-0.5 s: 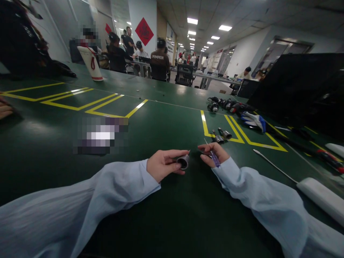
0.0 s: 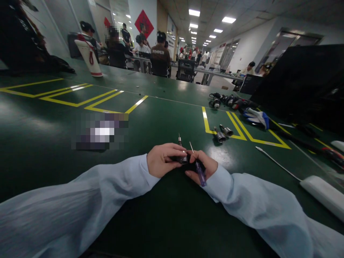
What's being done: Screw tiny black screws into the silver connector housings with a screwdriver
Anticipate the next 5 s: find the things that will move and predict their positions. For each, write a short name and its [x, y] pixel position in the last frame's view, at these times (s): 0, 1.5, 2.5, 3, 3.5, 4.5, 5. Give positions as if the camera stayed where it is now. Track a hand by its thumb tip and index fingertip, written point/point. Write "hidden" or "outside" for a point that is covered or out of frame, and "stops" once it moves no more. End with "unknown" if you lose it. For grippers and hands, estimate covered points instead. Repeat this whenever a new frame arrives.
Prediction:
purple-handled screwdriver: [198, 168] [219, 168] [215, 171] [210, 177] [199, 177] [218, 175] [209, 172]
silver connector housing: [182, 156] [177, 148] [178, 151] [178, 150] [177, 151] stops
left hand: [180, 164]/[188, 156] [179, 154]/[178, 142] [178, 157]/[180, 145] [179, 154]/[180, 143] [181, 154]/[180, 145] [178, 154]/[177, 147] [179, 155]/[177, 148]
right hand: [187, 172]/[191, 164] [207, 163]/[199, 174] [200, 165]/[196, 176] [197, 170]/[190, 169] [190, 169]/[186, 170] [201, 169]/[201, 180] [196, 166]/[196, 176]

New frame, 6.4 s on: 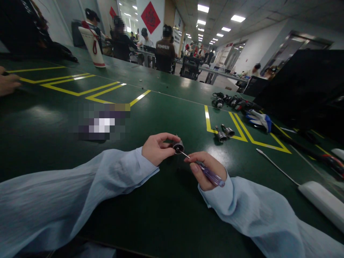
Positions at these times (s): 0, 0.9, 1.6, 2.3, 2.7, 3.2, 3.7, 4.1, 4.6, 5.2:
purple-handled screwdriver: [204, 169] [199, 172] [209, 169] [208, 168] [214, 171] [205, 171] [200, 179] stops
left hand: [179, 152]/[180, 141] [176, 150]/[178, 143] [177, 154]/[178, 147] [178, 157]/[179, 149] [180, 154]/[181, 143] [182, 153]/[183, 142] [179, 150]/[182, 144] stops
right hand: [192, 165]/[188, 164] [186, 168]/[182, 166] [194, 164]/[192, 175] [192, 163]/[189, 171] [199, 165]/[194, 169] [192, 165]/[187, 164] [187, 170]/[184, 170] stops

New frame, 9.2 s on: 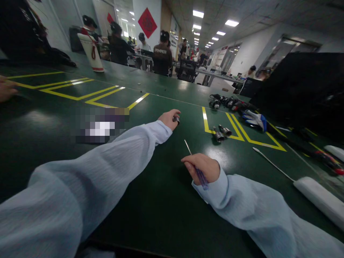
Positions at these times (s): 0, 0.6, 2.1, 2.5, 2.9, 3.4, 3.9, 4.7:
purple-handled screwdriver: [198, 170] [193, 168] [205, 171] [204, 151] [207, 156] [205, 154] [205, 153] [203, 152]
silver connector housing: [176, 118] [178, 112] [183, 149] [180, 145] [181, 145] [180, 143] [181, 143] [182, 149]
left hand: [175, 122]/[180, 114] [181, 115]/[181, 108] [190, 153]/[191, 152] [189, 149]/[191, 147] [187, 147]/[190, 147] [186, 146]/[187, 145] [187, 147]/[188, 146] [187, 152]/[189, 152]
right hand: [187, 163]/[181, 162] [185, 163]/[181, 164] [197, 171]/[194, 169] [204, 151]/[197, 154] [201, 154]/[195, 157] [201, 152]/[196, 155] [202, 152]/[196, 153] [205, 150]/[201, 154]

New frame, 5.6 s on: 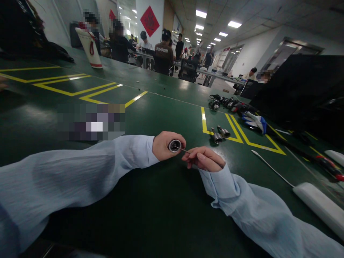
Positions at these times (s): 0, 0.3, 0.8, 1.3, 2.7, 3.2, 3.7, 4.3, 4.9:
purple-handled screwdriver: [199, 156] [199, 156] [200, 160] [199, 158] [199, 155] [198, 155] [197, 153] [204, 150] [204, 145]
silver connector housing: [175, 145] [176, 146] [176, 151] [176, 150] [175, 147] [175, 146] [175, 145] [174, 143] [177, 122]
left hand: [183, 151]/[185, 150] [182, 150]/[183, 150] [179, 155]/[183, 154] [180, 153]/[182, 153] [182, 152]/[182, 152] [182, 150]/[182, 150] [184, 149]/[182, 148] [186, 149]/[184, 145] [187, 129]/[180, 125]
right hand: [198, 156]/[192, 158] [199, 154]/[193, 158] [198, 156]/[191, 162] [196, 154]/[192, 159] [197, 152]/[194, 156] [196, 152]/[191, 156] [200, 150]/[194, 154] [206, 140]/[207, 151] [206, 139]/[206, 146]

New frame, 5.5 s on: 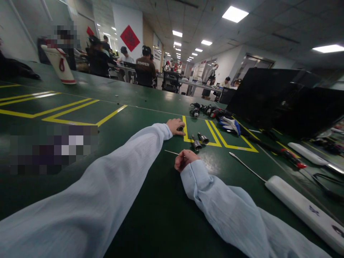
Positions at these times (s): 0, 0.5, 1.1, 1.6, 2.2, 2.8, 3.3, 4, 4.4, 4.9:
purple-handled screwdriver: [180, 156] [185, 159] [190, 192] [211, 172] [184, 203] [185, 207] [197, 198] [197, 196] [186, 213] [183, 217]
silver connector housing: [196, 144] [196, 144] [196, 144] [197, 149] [157, 192] [154, 186] [157, 175] [156, 174] [157, 178] [156, 180]
tiny black screw: hidden hidden hidden hidden hidden hidden [158, 203] [157, 192] hidden hidden
left hand: [186, 135]/[183, 128] [175, 130]/[174, 129] [173, 166]/[181, 157] [199, 154]/[200, 146] [158, 208]/[168, 196] [154, 203]/[162, 200] [157, 182]/[162, 169] [155, 183]/[159, 163] [158, 186]/[161, 169] [157, 186]/[160, 172]
right hand: [182, 150]/[181, 155] [189, 148]/[190, 161] [181, 187]/[175, 188] [199, 165]/[195, 166] [169, 213]/[169, 202] [173, 204]/[166, 198] [184, 190]/[178, 203] [184, 189]/[175, 197] [174, 205]/[165, 204] [170, 208]/[162, 209]

